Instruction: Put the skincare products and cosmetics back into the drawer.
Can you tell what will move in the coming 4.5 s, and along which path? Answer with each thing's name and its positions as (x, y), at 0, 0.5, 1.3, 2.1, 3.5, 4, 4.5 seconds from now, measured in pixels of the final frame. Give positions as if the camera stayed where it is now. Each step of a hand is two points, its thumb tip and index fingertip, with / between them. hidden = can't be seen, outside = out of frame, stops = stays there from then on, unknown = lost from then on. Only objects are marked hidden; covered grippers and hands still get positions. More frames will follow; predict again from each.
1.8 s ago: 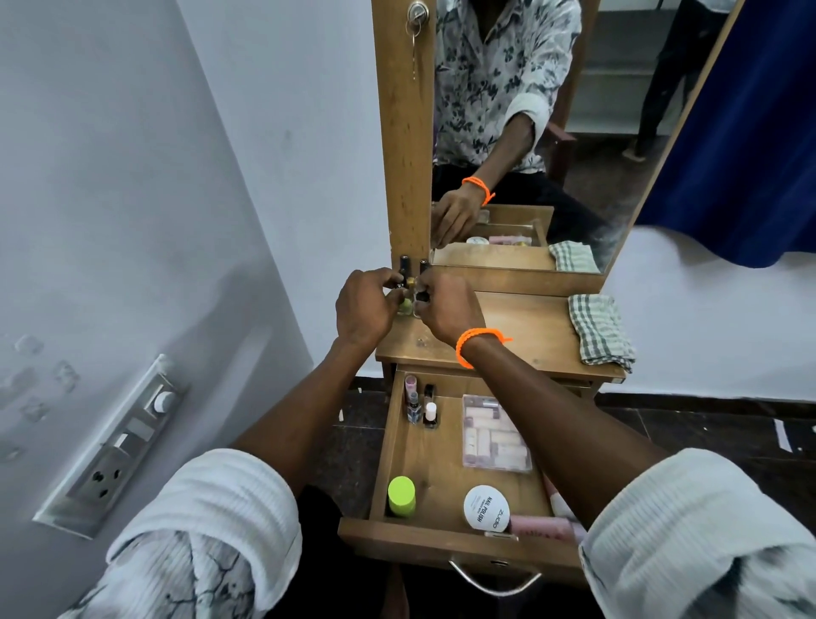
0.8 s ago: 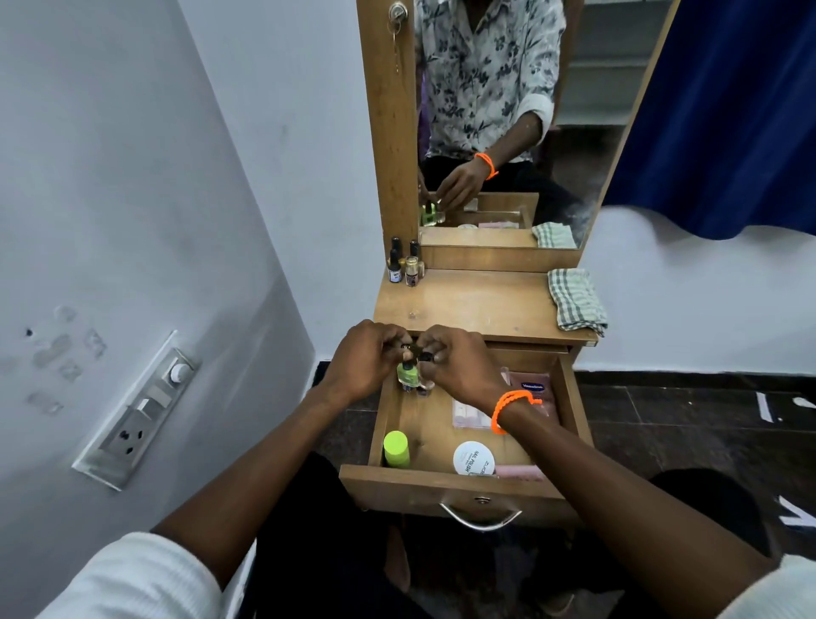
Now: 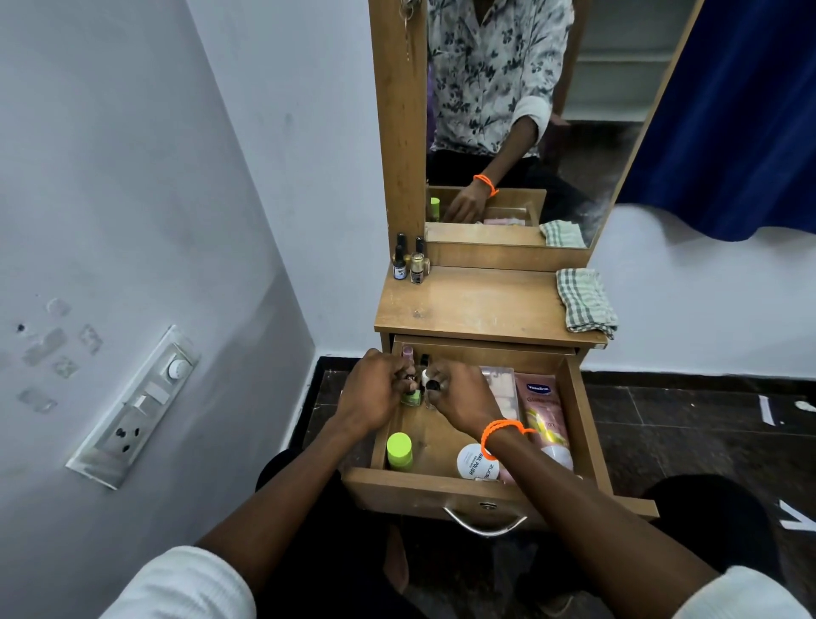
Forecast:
dark blue nail polish bottle: (399, 267) (399, 267) (399, 267) (398, 260) (413, 398) (411, 410) (411, 415)
glitter nail polish bottle with gold cap: (417, 269) (417, 269) (417, 269) (416, 265) (435, 399) (431, 410) (429, 415)
left hand: (409, 385)/(411, 379) (411, 383)/(411, 373) (398, 311)/(395, 305) (405, 254)/(402, 246) (418, 390)/(418, 383) (416, 404)/(414, 396) (413, 410)/(415, 396)
right hand: (434, 394)/(427, 380) (434, 396)/(430, 373) (433, 327)/(431, 326) (415, 263)/(416, 252) (434, 388)/(436, 384) (438, 413)/(428, 399) (435, 418)/(427, 397)

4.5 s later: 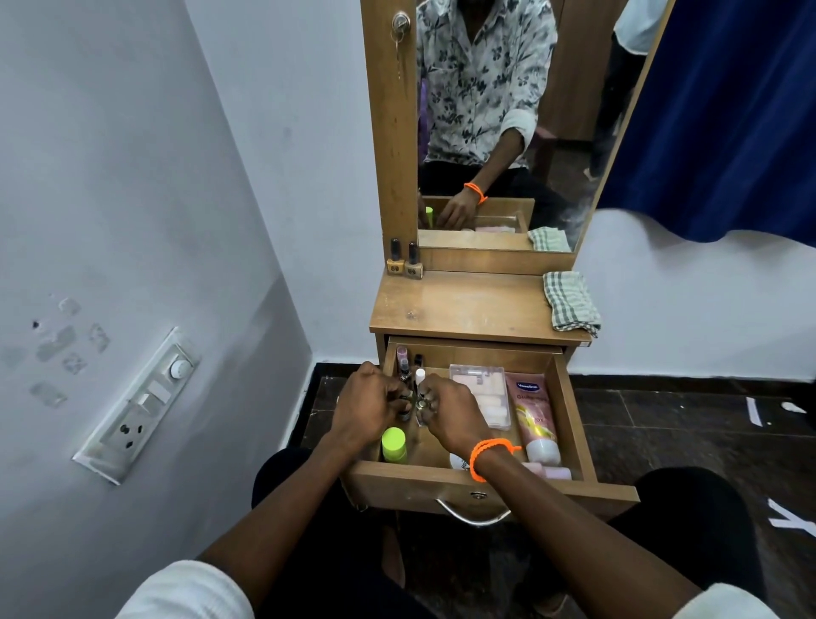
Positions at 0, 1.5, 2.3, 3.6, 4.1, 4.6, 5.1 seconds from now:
amber nail polish bottle with black cap: (395, 260) (395, 260) (400, 272) (406, 418) (408, 431) (415, 442) (415, 442)
beige nail polish bottle with black cap: (413, 264) (413, 264) (416, 270) (430, 423) (425, 430) stops
left hand: (407, 407)/(408, 393) (395, 251)/(390, 243) (399, 257)/(399, 255) (409, 400)/(414, 398) (407, 416)/(412, 414) (409, 405)/(411, 404) (461, 492)/(468, 486)
right hand: (427, 414)/(420, 393) (431, 259)/(427, 261) (418, 259)/(416, 258) (432, 410)/(427, 406) (431, 422)/(419, 416) (437, 422)/(428, 407) (487, 474)/(478, 468)

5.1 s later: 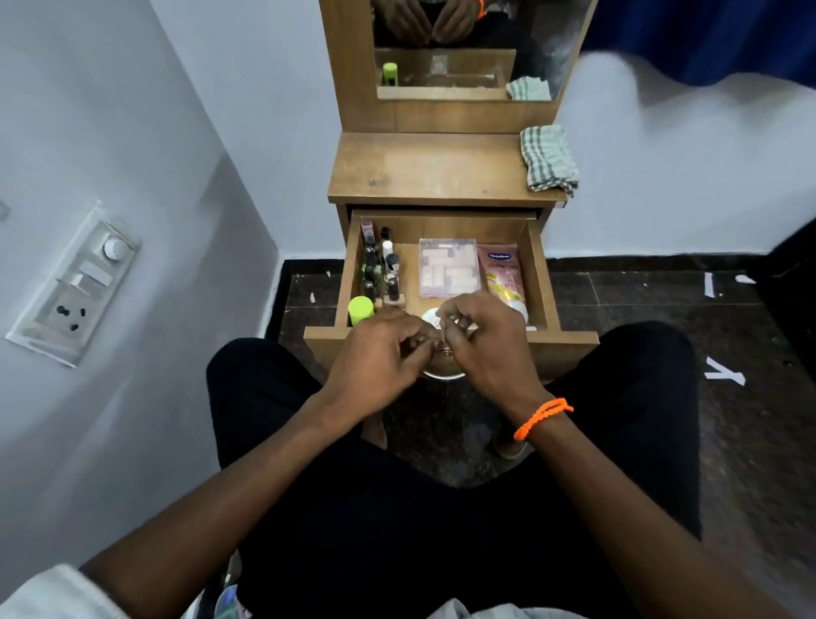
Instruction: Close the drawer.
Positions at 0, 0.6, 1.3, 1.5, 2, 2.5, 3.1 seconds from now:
wooden drawer with metal handle: (446, 288) (446, 288) (447, 270) (446, 260) (446, 239) (445, 230) (443, 226)
left hand: (428, 344)/(435, 338) (425, 389)/(429, 391) (424, 369)/(425, 369) (424, 353)/(427, 352) (427, 310)/(431, 309) (428, 258)/(431, 261) (417, 259)/(436, 230)
right hand: (453, 327)/(444, 321) (466, 386)/(458, 385) (464, 362)/(464, 370) (462, 345)/(462, 353) (461, 298)/(457, 304) (457, 264)/(454, 271) (460, 253)/(450, 253)

